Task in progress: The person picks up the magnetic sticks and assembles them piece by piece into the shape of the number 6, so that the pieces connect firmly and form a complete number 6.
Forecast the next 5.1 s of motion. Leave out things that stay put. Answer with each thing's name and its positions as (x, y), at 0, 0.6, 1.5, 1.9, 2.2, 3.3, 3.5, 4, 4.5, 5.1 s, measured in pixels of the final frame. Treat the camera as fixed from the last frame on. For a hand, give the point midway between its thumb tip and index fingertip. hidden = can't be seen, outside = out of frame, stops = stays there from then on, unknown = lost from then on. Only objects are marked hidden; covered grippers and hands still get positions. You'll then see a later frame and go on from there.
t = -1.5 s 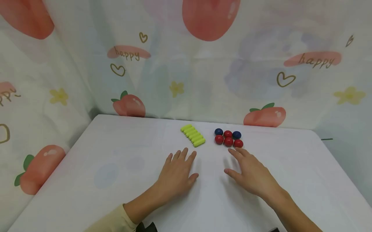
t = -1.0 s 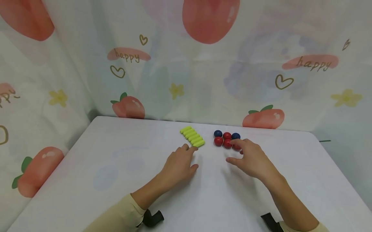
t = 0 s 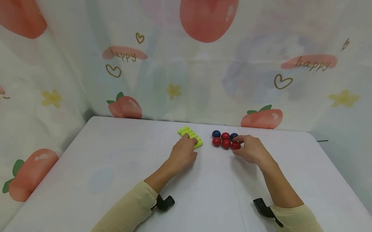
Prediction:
yellow-green magnetic stick: (198, 144) (197, 148) (198, 152) (198, 154) (200, 156) (203, 161) stops
red magnetic ball: (235, 146) (239, 152) (230, 158) (226, 160) (223, 161) (216, 161) stops
left hand: (203, 148) (202, 149) (202, 152) (202, 155) (203, 156) (208, 160) (208, 160) (208, 160) (206, 160) (200, 146)
right hand: (239, 147) (243, 152) (234, 158) (230, 160) (227, 161) (220, 162) stops

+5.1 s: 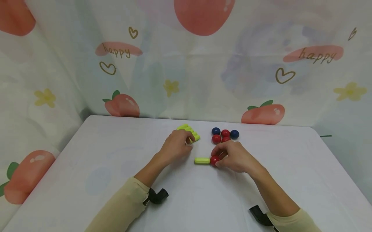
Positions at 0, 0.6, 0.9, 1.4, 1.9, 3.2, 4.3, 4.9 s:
left hand: (199, 144) (200, 140) (201, 140) (200, 140) (199, 141) (199, 140) (219, 138) (221, 141)

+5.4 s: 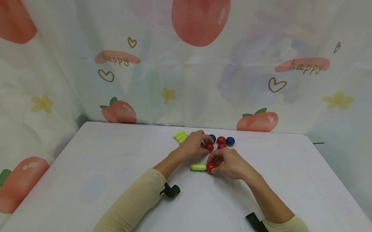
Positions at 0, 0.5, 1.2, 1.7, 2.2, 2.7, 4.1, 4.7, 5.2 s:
red magnetic ball: (209, 147) (202, 148) (187, 155) (184, 161) (185, 163) stops
left hand: (217, 147) (210, 149) (196, 156) (194, 163) (195, 165) (196, 165) (192, 149) (199, 144) (200, 145)

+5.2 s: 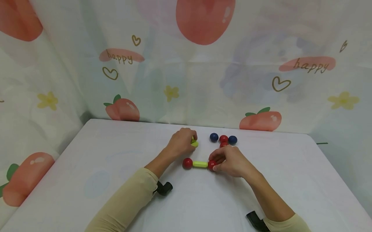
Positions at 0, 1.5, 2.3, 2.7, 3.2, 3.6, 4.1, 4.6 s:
yellow-green magnetic stick: (195, 144) (184, 152) (185, 169) (186, 174) stops
left hand: (202, 144) (192, 151) (194, 166) (195, 172) (194, 173) (194, 172) (194, 171) (191, 163)

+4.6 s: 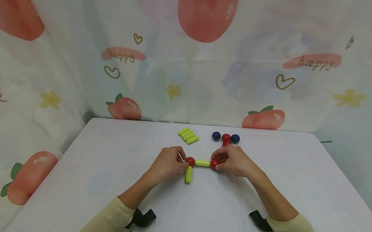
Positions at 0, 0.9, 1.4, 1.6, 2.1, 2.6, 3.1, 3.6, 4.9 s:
red magnetic ball: (227, 144) (227, 144) (227, 144) (227, 144) (227, 144) (227, 144) (227, 145) (228, 148) (223, 152)
right hand: (219, 164) (220, 163) (219, 164) (220, 164) (219, 164) (229, 148) (233, 146) (233, 149) (227, 151)

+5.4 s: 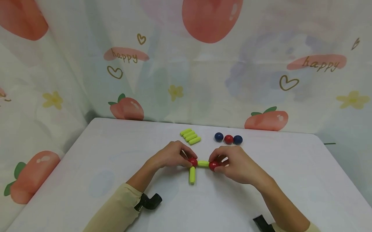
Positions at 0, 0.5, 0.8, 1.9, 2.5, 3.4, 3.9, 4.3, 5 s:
red magnetic ball: (213, 166) (204, 182) (199, 190) (193, 190) stops
right hand: (219, 166) (209, 182) (205, 189) (197, 192) (200, 185) (223, 166) stops

